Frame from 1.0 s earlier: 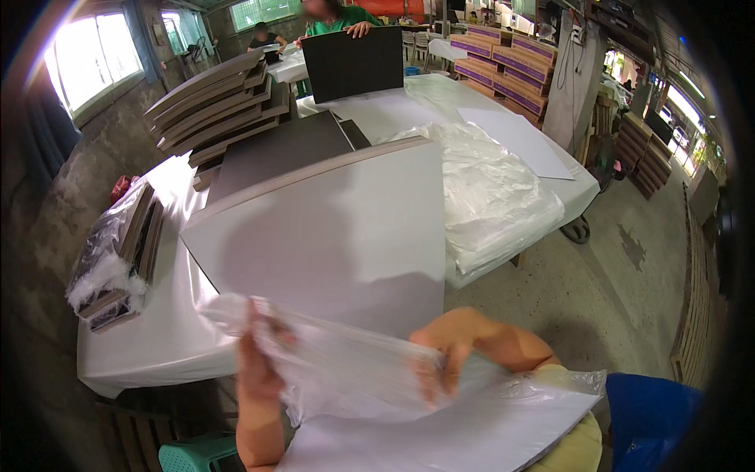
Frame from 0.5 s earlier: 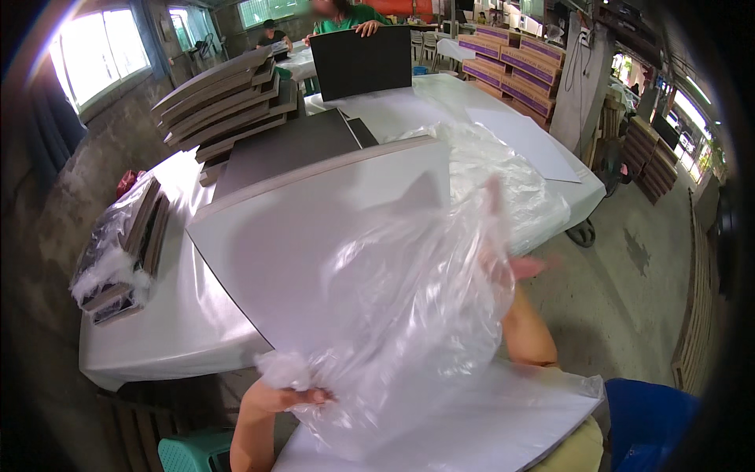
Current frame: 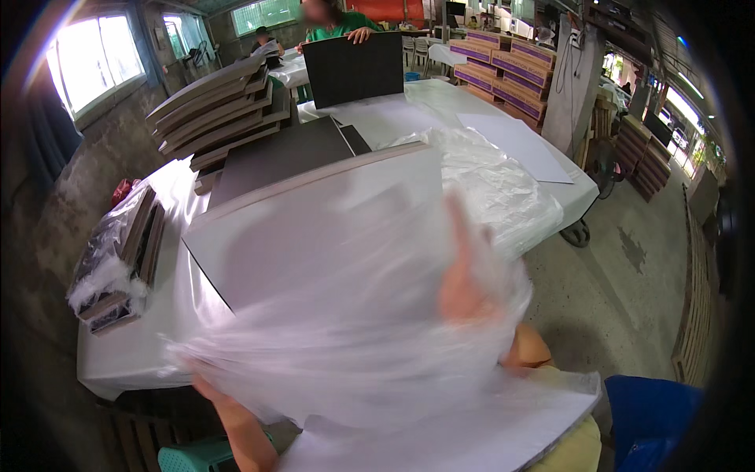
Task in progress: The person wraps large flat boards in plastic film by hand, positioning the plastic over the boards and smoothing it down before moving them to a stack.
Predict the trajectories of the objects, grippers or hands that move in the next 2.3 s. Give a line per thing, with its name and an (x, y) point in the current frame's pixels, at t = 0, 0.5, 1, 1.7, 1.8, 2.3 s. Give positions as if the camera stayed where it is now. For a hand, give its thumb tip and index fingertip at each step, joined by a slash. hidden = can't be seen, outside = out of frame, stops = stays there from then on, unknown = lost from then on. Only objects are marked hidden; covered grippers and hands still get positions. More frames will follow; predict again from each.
clear plastic bag: (366, 324) (415, 309) (323, 301) (309, 275) (302, 288) (350, 312)
large white board: (334, 254) (334, 254) (334, 254) (347, 288) (349, 295) (363, 330)
left hand: (184, 362)/(193, 333) (221, 353)/(233, 328) (250, 371)/(238, 324) (191, 315)/(176, 294) (180, 339)/(173, 322) (217, 336)/(225, 323)
right hand: (451, 356)/(393, 348) (512, 235)/(491, 201) (479, 245)/(459, 210) (469, 182)/(466, 169) (480, 188)/(476, 178) (491, 237)/(477, 226)

